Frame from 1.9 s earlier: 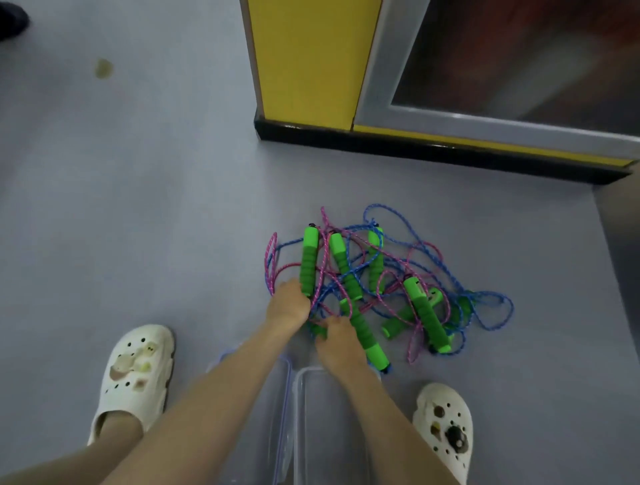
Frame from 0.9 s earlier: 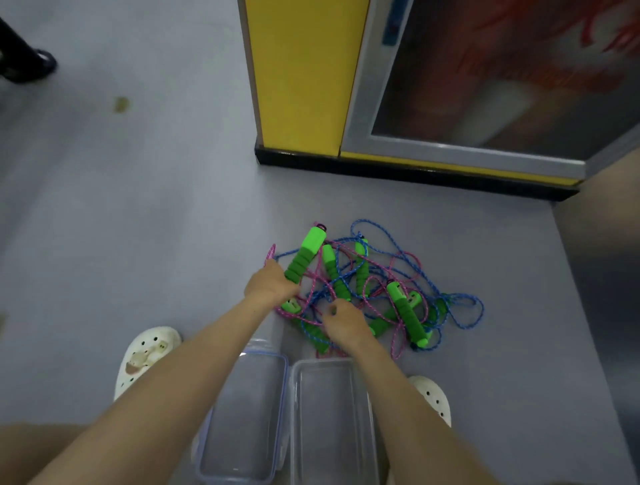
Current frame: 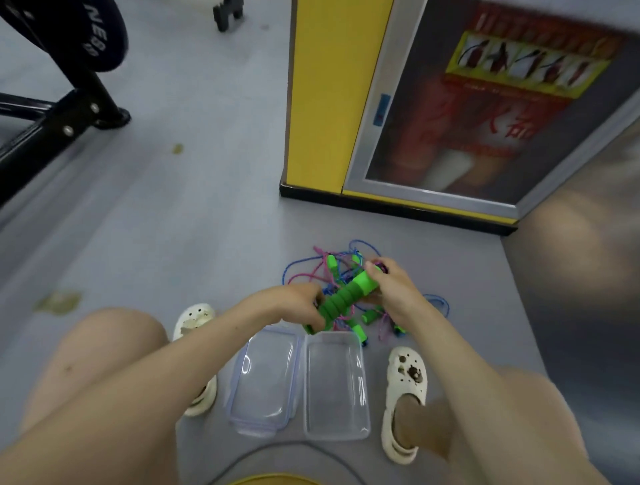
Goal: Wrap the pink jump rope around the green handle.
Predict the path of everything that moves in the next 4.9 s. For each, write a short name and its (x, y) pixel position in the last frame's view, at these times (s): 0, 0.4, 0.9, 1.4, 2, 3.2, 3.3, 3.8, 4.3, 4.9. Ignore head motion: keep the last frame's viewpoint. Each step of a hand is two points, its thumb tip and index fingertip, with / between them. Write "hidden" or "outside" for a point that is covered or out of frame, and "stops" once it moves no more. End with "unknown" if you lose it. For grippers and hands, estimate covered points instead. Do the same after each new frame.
pink jump rope with green handles: (346, 296) (319, 260) (316, 259) (318, 260) (315, 275) (251, 238) (254, 236) (301, 266) (309, 279) (313, 284)
left hand: (323, 329)/(324, 313) (334, 269)/(324, 271) (345, 245)/(357, 253) (335, 250)/(356, 231) (329, 275)/(337, 261) (259, 227)/(259, 223) (261, 222)/(264, 219) (320, 262)/(335, 260) (327, 286)/(338, 281) (331, 290)/(341, 284)
right hand: (362, 263)/(362, 264) (352, 224)/(340, 241) (347, 242)/(339, 262) (328, 279)/(327, 286) (336, 289)/(348, 291) (418, 287)/(416, 289) (421, 291)/(416, 293) (359, 274)/(354, 237) (343, 263)/(341, 264) (344, 279)/(335, 273)

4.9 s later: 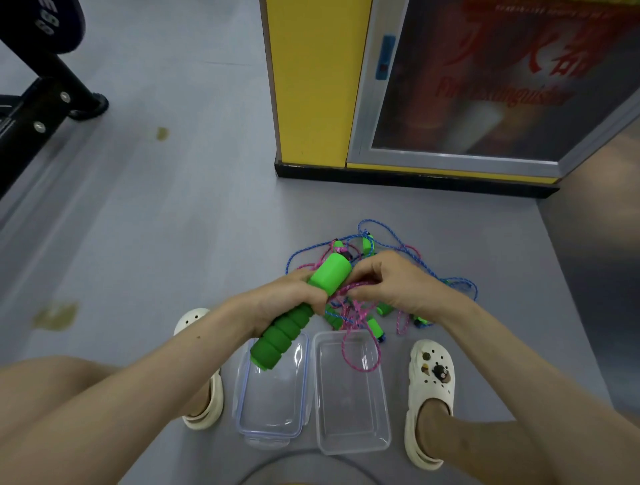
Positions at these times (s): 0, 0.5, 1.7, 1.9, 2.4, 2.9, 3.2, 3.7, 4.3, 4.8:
pink jump rope with green handles: (305, 306) (314, 309) (306, 308) (303, 307) (313, 295) (298, 269) (298, 282) (293, 293) (299, 299) (274, 262)
left hand: (326, 316)/(342, 300) (348, 300)/(393, 288) (320, 318)/(333, 309) (322, 311)/(348, 308) (337, 278)/(378, 248) (314, 251)/(309, 230) (321, 279)/(326, 263) (319, 288)/(327, 275) (332, 295)/(353, 295) (288, 244)/(313, 218)
right hand: (345, 297)/(332, 290) (342, 280)/(328, 278) (331, 287)/(330, 282) (335, 278)/(341, 279) (367, 255)/(383, 240) (331, 322)/(316, 300) (324, 307)/(320, 316) (342, 282)/(334, 274) (337, 271)/(332, 277) (356, 346)/(358, 340)

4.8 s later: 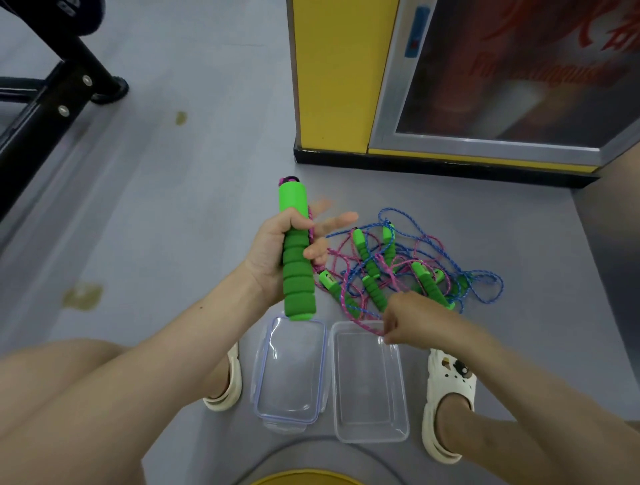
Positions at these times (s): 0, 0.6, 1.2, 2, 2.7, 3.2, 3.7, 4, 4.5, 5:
pink jump rope with green handles: (298, 250) (326, 271) (334, 262) (327, 295) (341, 271) (328, 280) (334, 295) (341, 291) (336, 257) (324, 262)
left hand: (315, 231)/(339, 205) (358, 252)/(404, 248) (354, 249)/(382, 225) (355, 297)/(386, 297) (358, 261)/(380, 217) (350, 288)/(353, 277) (358, 298)/(384, 302) (372, 291)/(407, 293) (354, 247)/(364, 209) (345, 261)/(354, 243)
right hand: (380, 338)/(382, 331) (348, 267)/(342, 254) (340, 284)/(332, 293) (363, 261)/(367, 251) (349, 295)/(341, 299) (353, 290)/(350, 287) (364, 261)/(363, 259) (372, 257)/(373, 261) (349, 278)/(347, 302) (351, 272)/(356, 297)

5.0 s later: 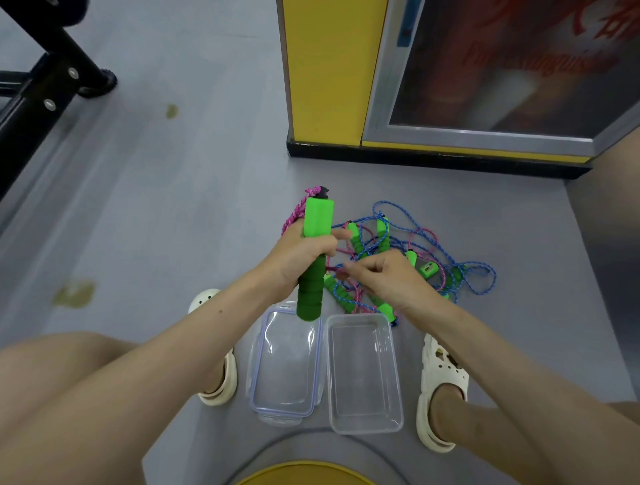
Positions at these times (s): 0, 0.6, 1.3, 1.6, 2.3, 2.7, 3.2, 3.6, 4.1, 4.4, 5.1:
pink jump rope with green handles: (315, 255) (316, 267) (315, 274) (319, 284) (325, 284) (338, 274) (330, 271) (327, 286) (341, 291) (339, 263) (324, 275)
left hand: (336, 254)/(345, 236) (336, 269)/(347, 263) (342, 275)/(356, 259) (346, 287)/(360, 282) (354, 279)/(384, 282) (366, 260)/(404, 253) (356, 279)/(361, 260) (346, 297)/(370, 277) (366, 300)/(408, 294) (363, 253)/(404, 224) (348, 280)/(354, 271)
right hand: (342, 264)/(347, 289) (355, 268)/(355, 264) (353, 264)/(354, 283) (353, 263)/(357, 264) (361, 245)/(360, 247) (353, 264)/(341, 261) (342, 293)/(340, 297) (359, 258)/(355, 247) (362, 242)/(355, 241) (360, 266)/(345, 260) (365, 249)/(362, 248)

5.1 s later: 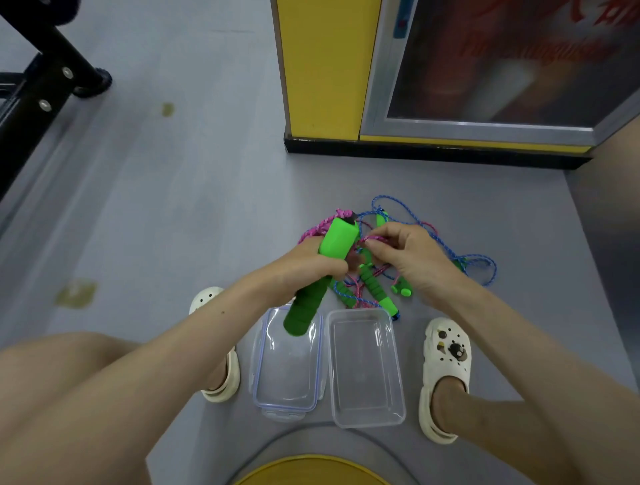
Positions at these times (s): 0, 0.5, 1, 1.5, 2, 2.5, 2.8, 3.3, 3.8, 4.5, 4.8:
pink jump rope with green handles: (323, 271) (334, 272) (335, 249) (314, 257) (321, 275) (329, 235) (318, 247) (316, 275) (331, 252) (307, 263) (310, 275)
left hand: (347, 275)/(352, 266) (365, 269)/(403, 275) (355, 238)/(374, 208) (336, 264)/(341, 250) (348, 283)/(368, 295) (346, 223)/(365, 193) (345, 248)/(345, 232) (338, 291)/(366, 292) (352, 239)/(401, 223) (328, 274)/(328, 265) (329, 288)/(348, 304)
right hand: (363, 243)/(360, 243) (366, 230)/(361, 241) (356, 257)/(351, 278) (350, 262)/(348, 265) (359, 239)/(364, 248) (354, 253)/(351, 277) (348, 275)/(347, 278) (354, 248)/(357, 243) (363, 253)/(349, 254) (351, 260)/(354, 254) (349, 249)/(355, 251)

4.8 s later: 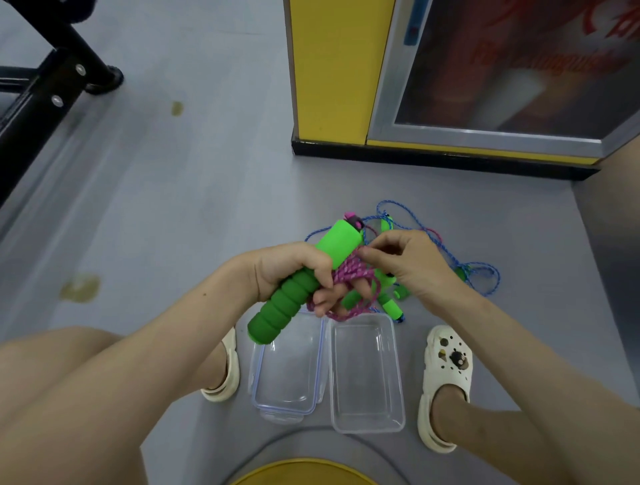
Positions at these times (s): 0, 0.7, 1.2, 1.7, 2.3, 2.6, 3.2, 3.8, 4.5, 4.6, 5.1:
pink jump rope with green handles: (315, 278) (335, 254) (357, 267) (362, 271) (369, 269) (370, 263) (363, 278) (372, 278) (366, 287) (366, 283) (357, 257)
left hand: (334, 291)/(351, 308) (329, 239)/(361, 235) (357, 247)/(391, 247) (367, 252)/(395, 255) (327, 239)/(323, 237) (332, 234)/(323, 234) (376, 251)/(376, 231) (391, 286)/(394, 289) (377, 296)/(386, 301) (378, 292)/(387, 296) (369, 252)/(388, 267)
right hand: (355, 253)/(361, 256) (352, 301)/(356, 286) (371, 250)/(369, 242) (370, 264)/(379, 251) (416, 249)/(424, 242) (406, 214)/(411, 229) (383, 222)/(363, 223) (379, 232)/(379, 226) (397, 234)/(401, 236) (394, 223)/(393, 230) (396, 244)/(383, 226)

